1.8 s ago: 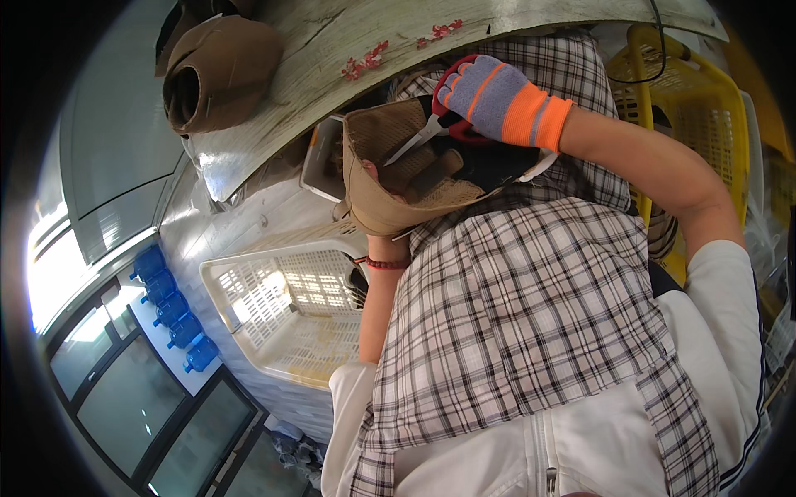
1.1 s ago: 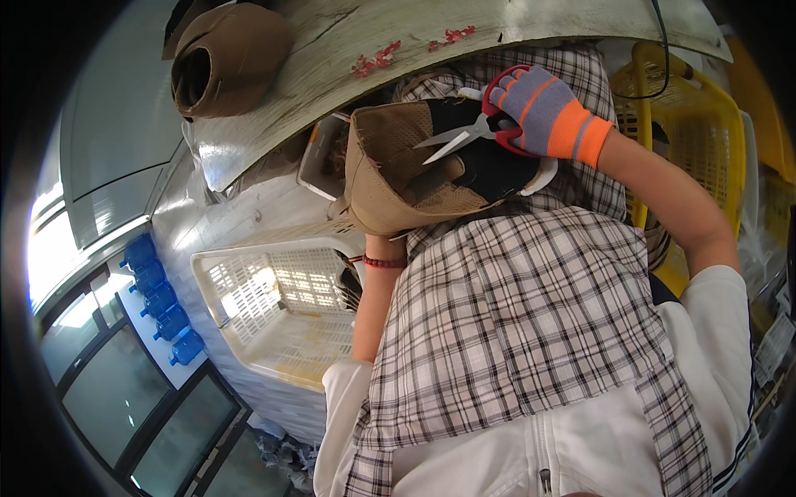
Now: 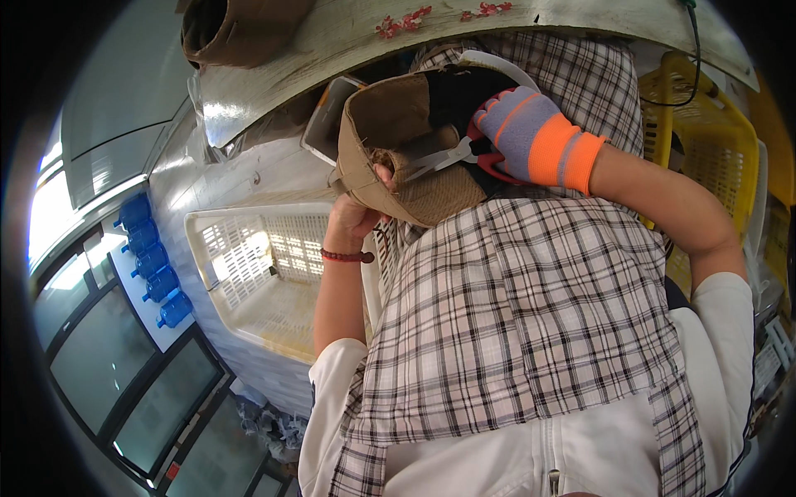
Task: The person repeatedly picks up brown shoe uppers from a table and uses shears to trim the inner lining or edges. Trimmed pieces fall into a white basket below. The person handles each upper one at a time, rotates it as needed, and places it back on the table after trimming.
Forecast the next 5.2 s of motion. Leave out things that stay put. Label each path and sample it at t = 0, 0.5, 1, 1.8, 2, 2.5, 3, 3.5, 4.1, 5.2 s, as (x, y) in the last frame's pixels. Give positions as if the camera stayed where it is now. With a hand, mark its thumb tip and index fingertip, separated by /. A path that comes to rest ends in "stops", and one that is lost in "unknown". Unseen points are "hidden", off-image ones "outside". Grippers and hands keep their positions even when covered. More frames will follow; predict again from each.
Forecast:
red-handled shears: (465, 150) (451, 148) (486, 136) (492, 166) (492, 164) (474, 146) (464, 156) (484, 126) (452, 118) (577, 75)
brown shoe upper: (423, 143) (426, 146) (431, 145) (438, 142) (438, 141) (434, 145) (434, 145) (436, 139) (436, 151) (223, 22)
left hand: (379, 183)/(386, 177) (389, 186)/(390, 175) (391, 185)/(392, 174) (393, 186)/(393, 174) (392, 184)/(393, 174) (393, 185)/(395, 172) (396, 184)/(399, 168) (384, 161)/(381, 148) (378, 138)/(368, 128) (133, 61)/(149, 14)
right hand: (499, 152)/(485, 129) (479, 144)/(471, 128) (521, 141)/(508, 111) (512, 175)/(520, 145) (506, 176)/(513, 151) (494, 166)/(504, 126) (480, 182)/(495, 137) (502, 135)/(531, 128) (446, 134)/(503, 140) (600, 88)/(551, 105)

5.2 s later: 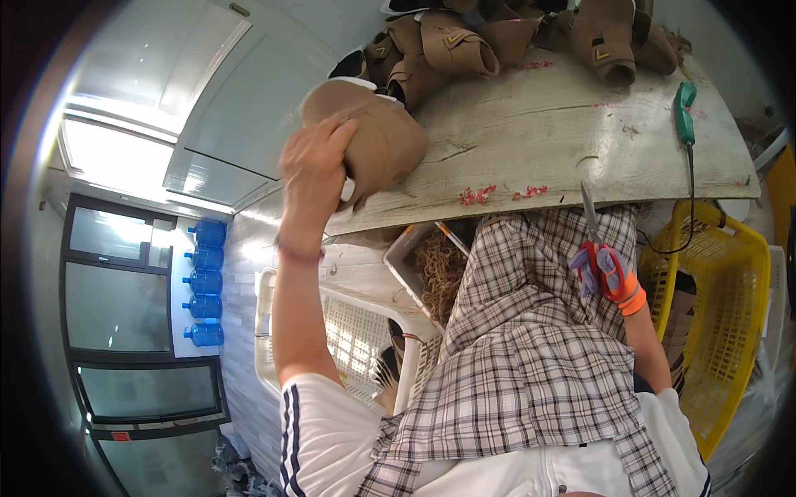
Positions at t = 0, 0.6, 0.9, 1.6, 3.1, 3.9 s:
red-handled shears: (596, 244) (664, 103) (644, 72) (649, 111) (540, 257) (536, 253)
brown shoe upper: (371, 137) (386, 130) (378, 138) (374, 157) stops
brown shoe upper: (604, 37) (604, 37) (604, 37) (598, 87) (484, 277) (490, 274)
left hand: (334, 147)/(353, 122) (361, 108)/(377, 97) (344, 157)/(350, 116) (530, 155)/(530, 127) (448, 260)/(458, 245) (446, 263)/(459, 249)
right hand: (608, 252)/(578, 266) (643, 105)/(655, 99) (627, 78)/(643, 83) (642, 119)/(657, 114) (556, 265)/(553, 243) (552, 260)/(552, 239)

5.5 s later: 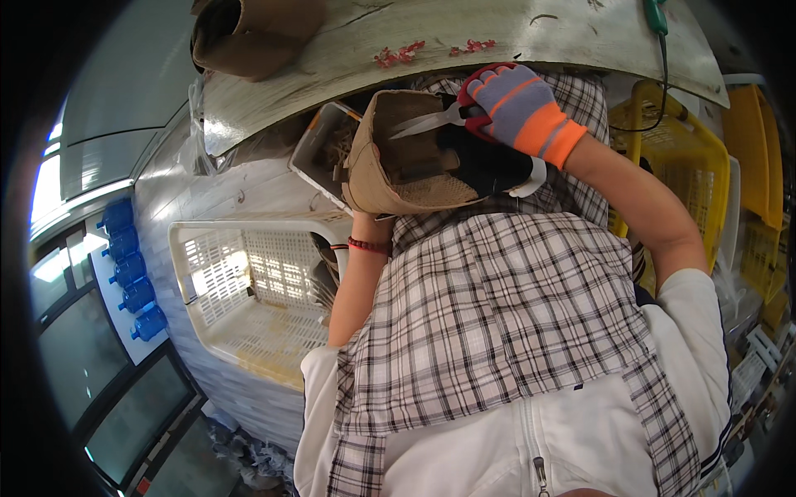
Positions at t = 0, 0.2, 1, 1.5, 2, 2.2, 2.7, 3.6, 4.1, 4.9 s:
red-handled shears: (453, 114) (453, 111) (454, 183) (443, 183) (445, 182) (443, 184) (446, 185) (481, 187) (478, 193) (460, 184)
brown shoe upper: (425, 154) (424, 155) (417, 183) (413, 185) (413, 184) (413, 184) (414, 181) (422, 181) stops
left hand: (367, 144)/(372, 124) (365, 146)/(370, 128) (378, 212)/(379, 203) (376, 215)/(377, 201) (377, 212)/(381, 200) (377, 212)/(381, 200) (378, 213)/(382, 201) (379, 214)/(384, 201) (381, 215)/(383, 200) (378, 218)/(379, 198)
right hand: (474, 116)/(479, 94) (480, 112)/(479, 94) (477, 190)/(480, 168) (472, 185)/(467, 159) (473, 185)/(475, 161) (473, 181)/(470, 162) (475, 186)/(474, 169) (505, 192)/(502, 166) (506, 194)/(499, 168) (484, 193)/(481, 167)

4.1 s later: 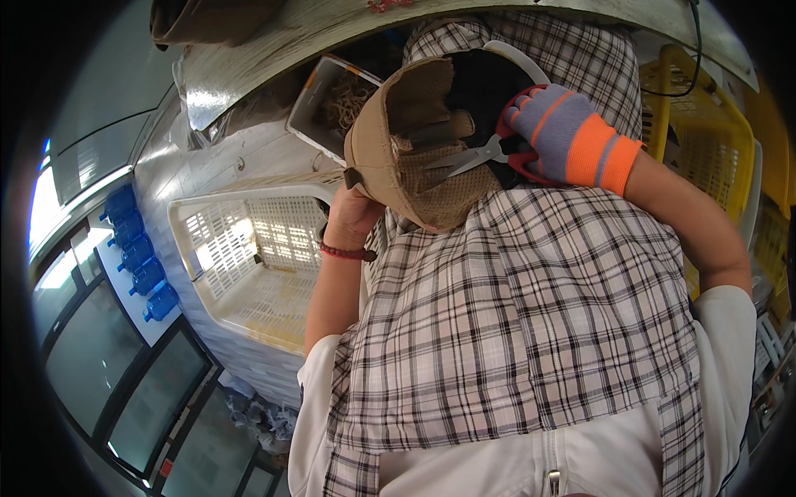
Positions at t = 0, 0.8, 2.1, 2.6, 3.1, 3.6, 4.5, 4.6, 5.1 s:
red-handled shears: (494, 149) (473, 139) (482, 109) (458, 105) (476, 122) (464, 115) (558, 115) (543, 108) (526, 105)
brown shoe upper: (429, 139) (427, 141) (431, 139) (430, 139) (430, 131) (429, 135) (209, 137) (106, 193) hidden
left hand: (385, 175)/(386, 158) (381, 178)/(382, 156) (377, 131)/(372, 116) (382, 128)/(375, 108) (367, 129)/(372, 110) (359, 130)/(364, 114) (181, 270)/(169, 217) (113, 319)/(81, 269) unknown
right hand: (525, 151)/(517, 121) (501, 150)/(497, 120) (499, 121)/(535, 139) (461, 122)/(510, 133) (483, 158)/(515, 125) (460, 137)/(506, 134) (545, 115)/(544, 99) (544, 112)/(538, 102) (526, 119)/(525, 111)

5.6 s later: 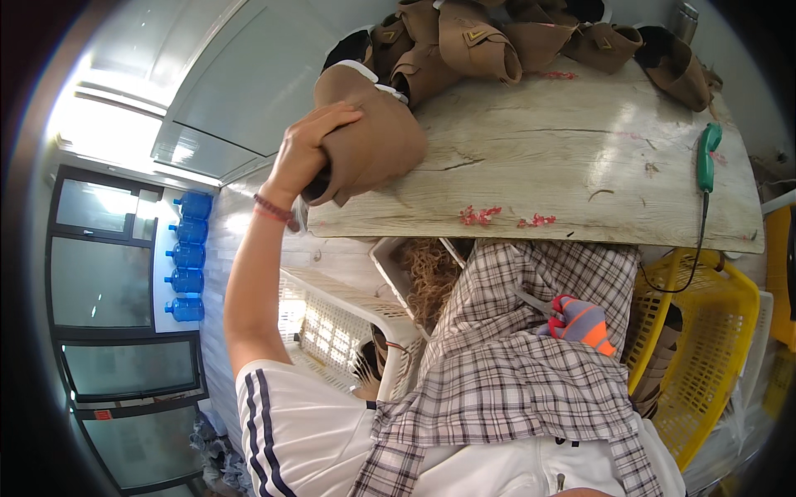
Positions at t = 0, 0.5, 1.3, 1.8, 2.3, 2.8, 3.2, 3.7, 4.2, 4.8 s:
red-handled shears: (551, 311) (550, 318) (546, 304) (556, 317) (608, 329) (549, 296) (550, 284) (550, 281) (551, 282) (559, 292)
brown shoe upper: (369, 137) (341, 154) (349, 234) stops
brown shoe upper: (478, 46) (478, 46) (478, 46) (507, 65) (483, 303) (473, 314) (477, 306) (478, 307) (481, 306) (480, 315)
left hand: (328, 134)/(354, 113) (324, 132)/(356, 113) (434, 63)/(446, 47) (537, 86)/(536, 78) (387, 289)/(408, 271) (412, 313)/(426, 300) (448, 294)/(445, 272) (446, 289)/(452, 273) (459, 300)/(455, 279) (461, 304)/(459, 292)
right hand: (547, 322)/(549, 315) (548, 330)/(553, 320) (546, 305)/(543, 303) (551, 317)/(552, 310) (586, 323)/(598, 302) (562, 305)/(568, 287) (563, 293)/(567, 273) (566, 287)/(565, 268) (565, 291)/(563, 273) (570, 301)/(571, 280)

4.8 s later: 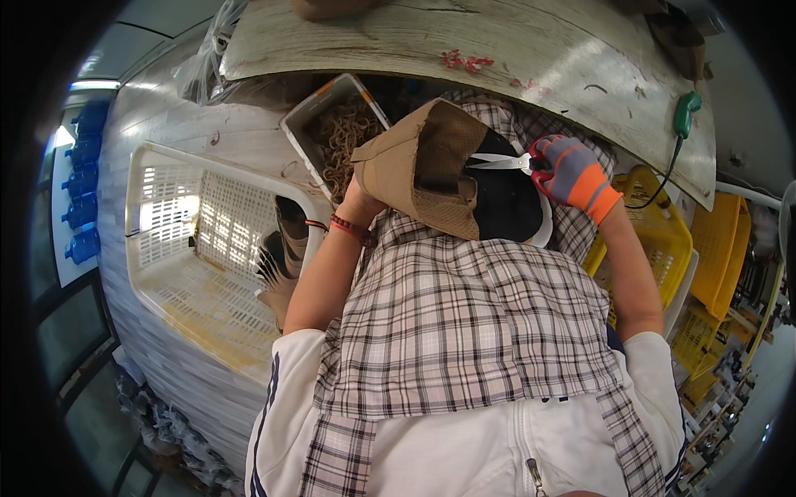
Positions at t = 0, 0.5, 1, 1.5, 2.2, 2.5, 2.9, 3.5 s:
red-handled shears: (525, 163) (521, 160) (534, 158) (504, 154) (508, 153) (507, 152) (508, 159) (525, 144)
left hand: (408, 164)/(404, 151) (410, 161)/(408, 145) (398, 161)/(403, 141) (391, 139)/(400, 133) stops
right hand: (537, 174)/(539, 153) (537, 169)/(536, 152) (541, 174)/(549, 153) (519, 160)/(528, 145) (522, 164)/(532, 147) (523, 161)/(534, 142) (521, 170)/(526, 155) (522, 159)/(532, 152)

